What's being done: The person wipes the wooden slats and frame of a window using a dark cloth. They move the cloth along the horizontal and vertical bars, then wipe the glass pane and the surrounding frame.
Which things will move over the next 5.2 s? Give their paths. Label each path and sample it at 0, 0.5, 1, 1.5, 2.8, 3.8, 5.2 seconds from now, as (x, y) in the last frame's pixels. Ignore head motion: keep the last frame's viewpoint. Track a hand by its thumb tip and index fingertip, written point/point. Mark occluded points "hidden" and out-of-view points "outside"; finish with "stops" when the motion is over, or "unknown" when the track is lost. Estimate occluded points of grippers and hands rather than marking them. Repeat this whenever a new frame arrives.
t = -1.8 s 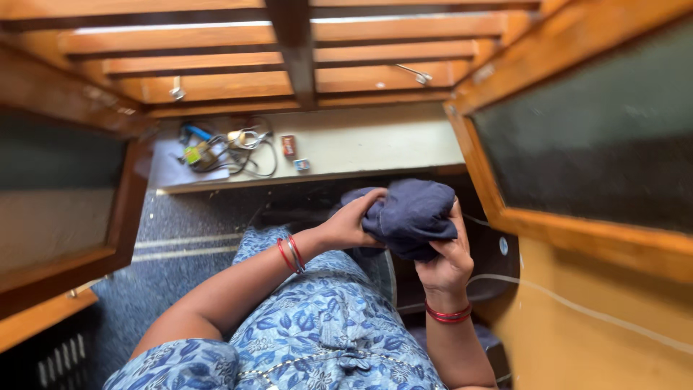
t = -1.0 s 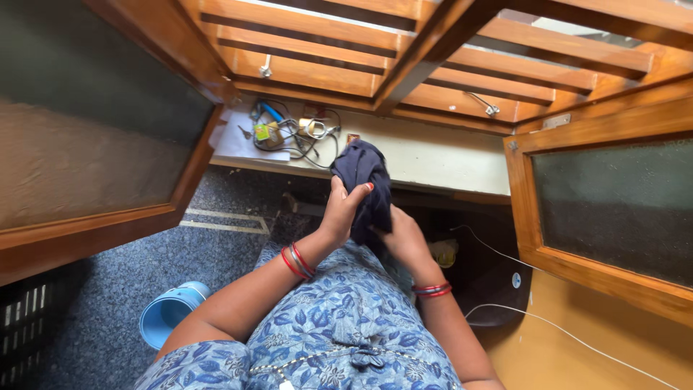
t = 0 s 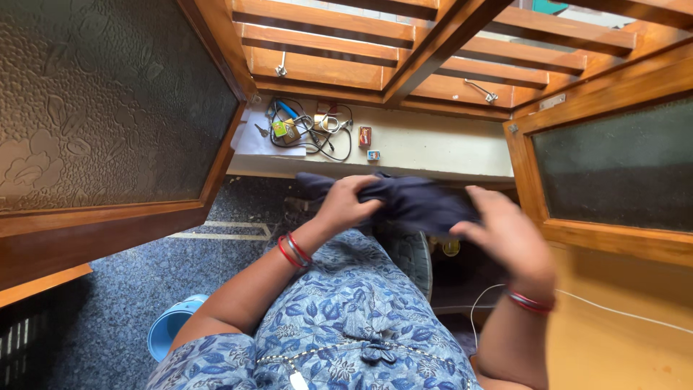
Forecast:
dark navy cloth: (409, 202) (409, 207) (485, 211) (560, 78) (571, 116) (466, 103) (496, 111)
left hand: (381, 203)/(379, 180) (411, 211)/(419, 188) (400, 162)/(412, 149) (499, 170)/(499, 145) (551, 153)/(548, 114) (456, 157)/(441, 130) (477, 145)/(475, 119)
right hand: (456, 226)/(469, 187) (408, 231)/(411, 211) (573, 277)/(573, 236) (602, 27)/outside (672, 19)/(675, 12) (481, 32)/(478, 6) (543, 46)/(544, 38)

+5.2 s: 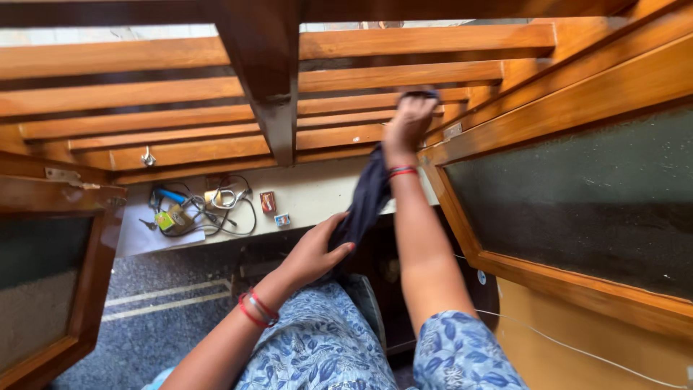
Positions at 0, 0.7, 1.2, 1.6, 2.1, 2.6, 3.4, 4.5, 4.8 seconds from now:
dark navy cloth: (371, 190) (302, 208) (297, 208) (300, 193) (336, 204) (388, 178) (322, 196) (349, 191) (370, 192)
left hand: (351, 246)/(346, 212) (308, 269)/(302, 244) (308, 272)/(301, 247) (309, 274)/(299, 244) (337, 256)/(328, 224) (382, 238)/(377, 205) (325, 247)/(322, 223) (345, 255)/(352, 236) (345, 251)/(350, 230)
right hand: (406, 104)/(405, 96) (309, 164)/(305, 142) (295, 158)/(287, 131) (314, 146)/(327, 124) (338, 150)/(332, 145) (418, 114)/(419, 111) (317, 151)/(322, 143) (356, 168)/(359, 152) (387, 144)/(390, 136)

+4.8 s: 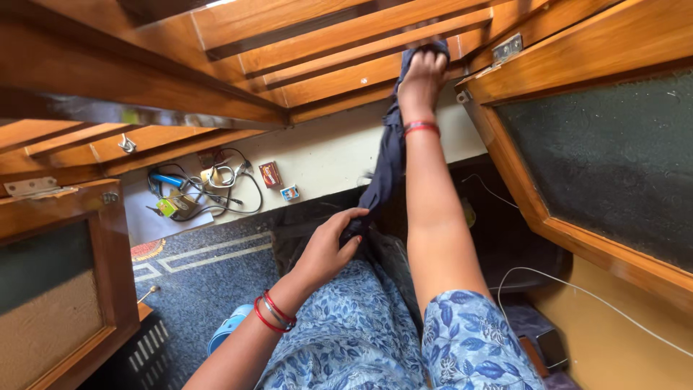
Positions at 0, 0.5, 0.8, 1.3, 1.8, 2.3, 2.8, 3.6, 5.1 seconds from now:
dark navy cloth: (390, 149) (370, 163) (341, 150) (357, 137) (344, 165) (374, 156) (379, 152) (390, 122) (386, 161)
left hand: (358, 241)/(363, 213) (356, 244)/(368, 223) (353, 240)/(359, 218) (341, 231)/(347, 207) (343, 256)/(350, 240) (359, 254)/(366, 238) (358, 251)/(364, 236) (355, 249)/(359, 229) (348, 261)/(351, 239)
right hand: (412, 70)/(416, 57) (373, 113)/(370, 101) (333, 73)/(352, 67) (366, 38)/(384, 23) (346, 124)/(344, 118) (383, 102)/(377, 98) (389, 104)/(383, 81) (412, 51)/(428, 51) (416, 86)/(434, 75)

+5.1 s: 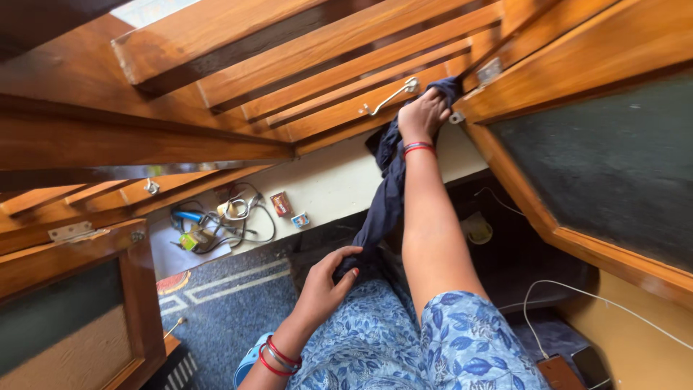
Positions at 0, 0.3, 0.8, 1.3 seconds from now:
dark navy cloth: (390, 173) (395, 172) (374, 185) (406, 165)
right hand: (417, 100)/(434, 88) (422, 102)/(446, 87) (394, 130)/(387, 116) (448, 58)/(480, 44)

